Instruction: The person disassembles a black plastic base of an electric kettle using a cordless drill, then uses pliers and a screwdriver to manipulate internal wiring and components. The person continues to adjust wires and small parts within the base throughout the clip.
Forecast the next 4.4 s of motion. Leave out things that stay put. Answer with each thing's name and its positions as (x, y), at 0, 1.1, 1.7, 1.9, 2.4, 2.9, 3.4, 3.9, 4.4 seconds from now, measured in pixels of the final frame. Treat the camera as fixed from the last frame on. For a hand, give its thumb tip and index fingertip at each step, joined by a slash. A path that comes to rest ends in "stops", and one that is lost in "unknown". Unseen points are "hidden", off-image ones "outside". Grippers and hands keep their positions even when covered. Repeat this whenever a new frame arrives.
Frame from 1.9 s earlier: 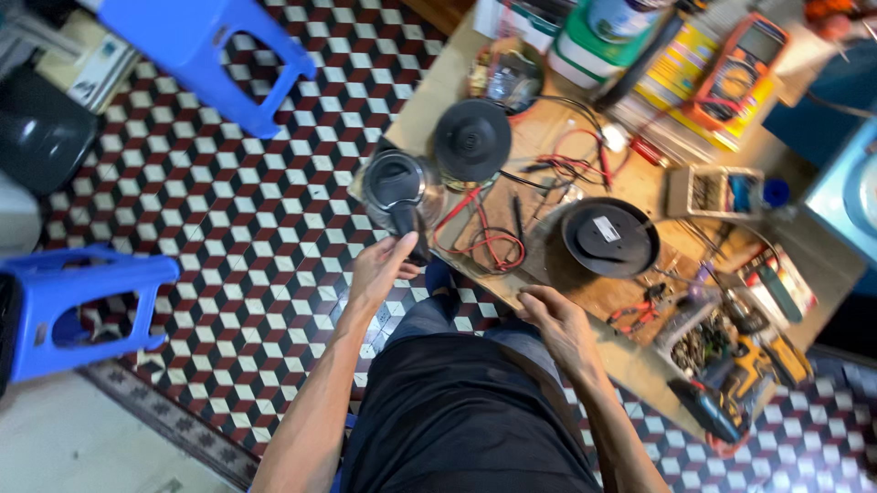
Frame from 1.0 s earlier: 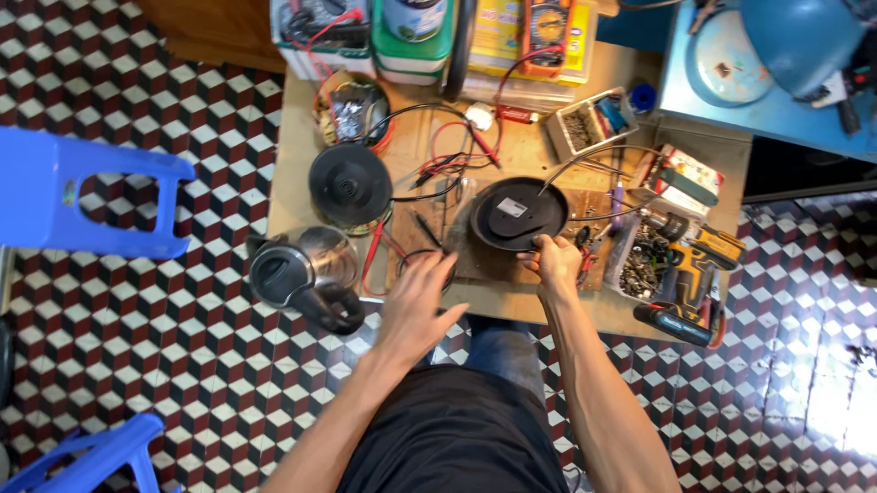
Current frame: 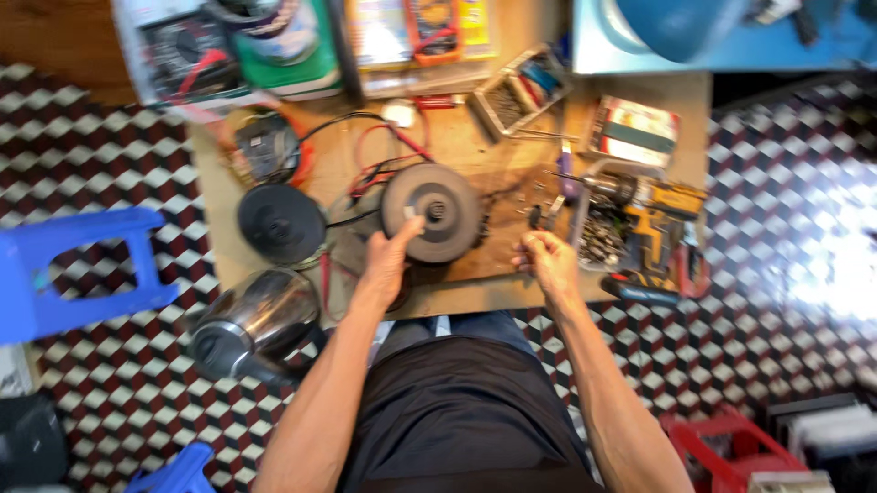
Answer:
round black kettle base: (432, 212) (430, 237) (465, 199) (465, 205) (465, 208) stops
yellow and black cordless drill: (654, 226) (678, 239) (645, 277) (593, 248) (571, 229) (565, 216) (567, 216) (561, 231) (565, 237)
black plastic cover plate with label: hidden (429, 235) (469, 195) (468, 201) (468, 203) stops
black power cord: (493, 278) (562, 122) stops
left hand: (416, 222)/(413, 226) (391, 248)/(383, 253) (453, 215)/(438, 202) (455, 222)/(442, 206) (455, 224)/(444, 213) (454, 226)/(446, 216) stops
right hand: (528, 234)/(519, 237) (653, 263)/(685, 259) (609, 280)/(613, 268) (557, 258)/(563, 244) (536, 241)/(542, 240) (531, 237)/(538, 229) (529, 232)/(536, 227) (521, 244)/(528, 238) (524, 248)/(530, 246)

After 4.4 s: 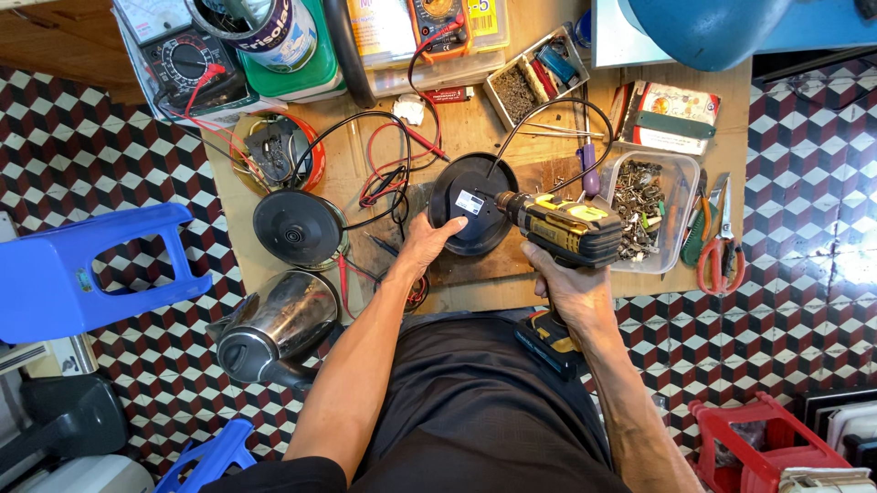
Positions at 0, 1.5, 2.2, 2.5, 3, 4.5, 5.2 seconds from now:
yellow and black cordless drill: (565, 242) (618, 291) (648, 302) (647, 288) (612, 272) (576, 255) (573, 266)
left hand: (464, 222)/(458, 211) (495, 211)/(491, 204) (522, 146)/(518, 149) (521, 136)/(522, 132) (456, 201)/(441, 196) (462, 211)/(455, 199) (463, 211)/(456, 200)
right hand: (525, 248)/(533, 245) (593, 290)/(591, 275) (619, 289)/(617, 278) (613, 278)/(605, 274) (577, 276)/(580, 275) (543, 265)/(548, 269) (540, 273)/(544, 272)

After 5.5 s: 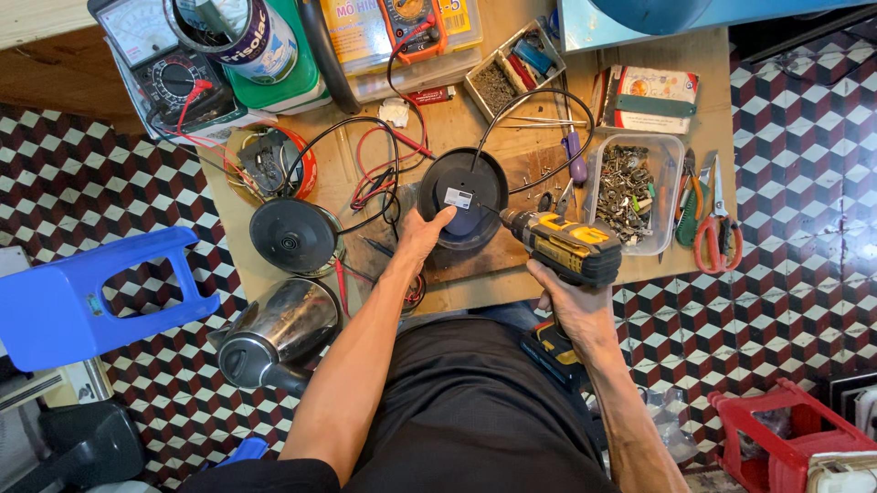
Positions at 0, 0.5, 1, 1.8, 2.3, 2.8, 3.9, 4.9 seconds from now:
yellow and black cordless drill: (567, 257) (562, 264) (540, 257) (533, 258) (534, 261) (537, 262) (627, 274) (670, 199)
left hand: (452, 209)/(442, 199) (447, 213)/(438, 204) (449, 216)/(440, 202) (447, 216)/(441, 206) (448, 216)/(442, 208) (446, 216)/(429, 202) (498, 169)/(489, 172) (450, 207)/(426, 198)
right hand: (533, 266)/(539, 264) (530, 275)/(537, 276) (511, 269)/(518, 263) (501, 273)/(508, 263) (503, 272)/(510, 264) (504, 274)/(512, 268) (597, 270)/(598, 260) (647, 208)/(650, 215)

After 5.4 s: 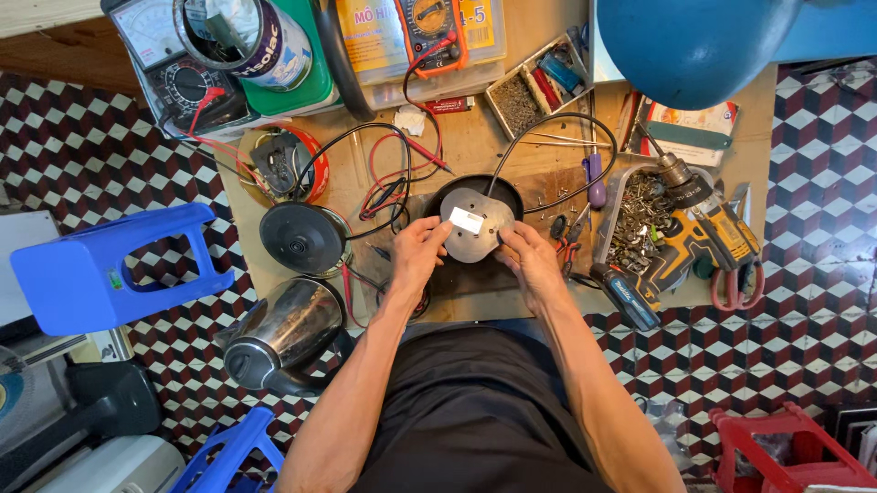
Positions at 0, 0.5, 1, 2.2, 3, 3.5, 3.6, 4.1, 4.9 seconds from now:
round black kettle base: (474, 219) (474, 219) (474, 219) (488, 213) (492, 224) (499, 226) (500, 227) (498, 230) (512, 244)
black plastic cover plate with label: (474, 225) (479, 223) (452, 184) (447, 172) (443, 173) (448, 178) (448, 181) (449, 186) (462, 237)
black power cord: (584, 116) (584, 116) (584, 116) (590, 123) (566, 120) (574, 120) (566, 106) (571, 109) (555, 108)
left hand: (448, 225)/(442, 222) (447, 244)/(462, 197) (458, 194)/(454, 174) (441, 155)/(448, 155) (440, 155)/(439, 152) (439, 153)/(435, 151) (438, 157)/(437, 158) (437, 163)/(433, 161) (491, 205)/(497, 200)
right hand: (504, 229)/(498, 221) (510, 222)/(507, 217) (535, 203)/(528, 199) (524, 232)/(520, 228) (537, 233)/(537, 220) (534, 234)/(536, 211) (535, 236)/(543, 208) (529, 245)/(540, 215) (534, 244)/(541, 209)

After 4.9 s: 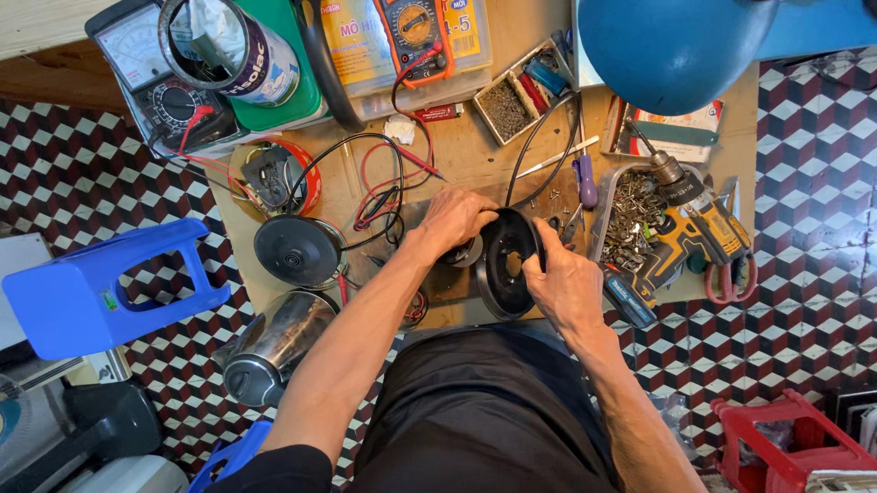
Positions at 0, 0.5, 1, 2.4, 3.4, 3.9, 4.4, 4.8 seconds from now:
round black kettle base: (511, 263) (512, 260) (506, 267) (532, 291) (515, 286) stops
black plastic cover plate with label: (462, 248) (467, 243) (491, 248) (438, 251) (469, 263) (491, 255) (483, 261) (480, 255)
black power cord: (548, 116) (542, 112) (554, 115) (489, 108) (489, 99) (510, 130) (525, 147) (544, 143)
small round black connector: hidden hidden hidden hidden (469, 253) (493, 250) (485, 264) (481, 255)
left hand: (489, 216)/(494, 210) (492, 210)/(497, 202) (501, 217)/(509, 208) (456, 210)/(461, 201) (487, 203)/(487, 192) (475, 236)/(472, 219) (482, 265)/(476, 232) (483, 253)/(478, 235)
right hand: (533, 255)/(539, 220) (534, 260)/(536, 221) (528, 261)/(545, 228) (564, 266)/(547, 238) (498, 245)/(496, 227) (525, 246)/(519, 222) (514, 221)/(498, 225) (504, 219)/(497, 223)

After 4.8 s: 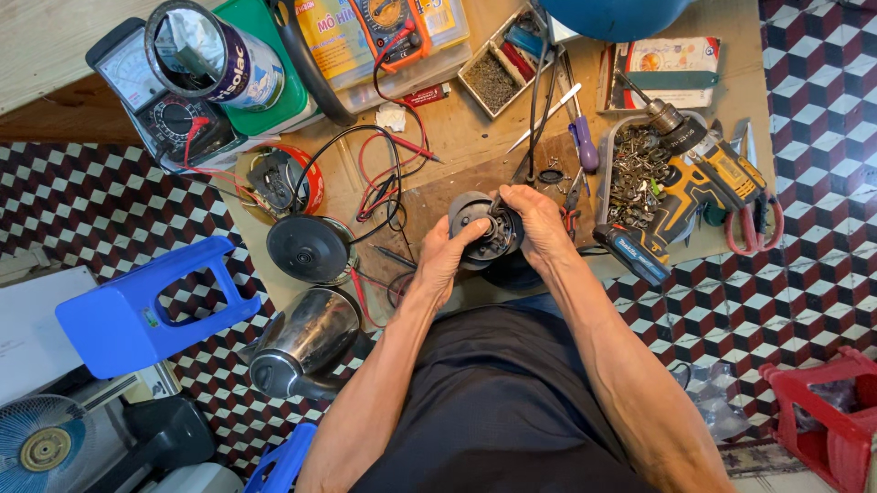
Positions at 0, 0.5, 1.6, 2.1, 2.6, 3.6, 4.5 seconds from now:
black plastic cover plate with label: (484, 229) (473, 221) (464, 186) (454, 165) (462, 163) stops
black power cord: (539, 110) (572, 111) (620, 110) (611, 114) (588, 130) (584, 97) (589, 88)
small round black connector: (485, 229) (481, 220) (510, 183) (506, 186) (495, 202) (535, 196) (525, 174)
left hand: (485, 224)/(480, 210) (475, 216)/(471, 203) (443, 183)/(436, 184) (437, 183)/(414, 171) (482, 202)/(499, 201) (540, 210)/(531, 180) (522, 175)/(522, 154)
right hand: (505, 191)/(499, 196) (515, 183)/(510, 193) (563, 160)/(549, 174) (559, 161)/(545, 176) (556, 178)/(538, 183) (572, 166)/(567, 198) (537, 153)/(534, 158)

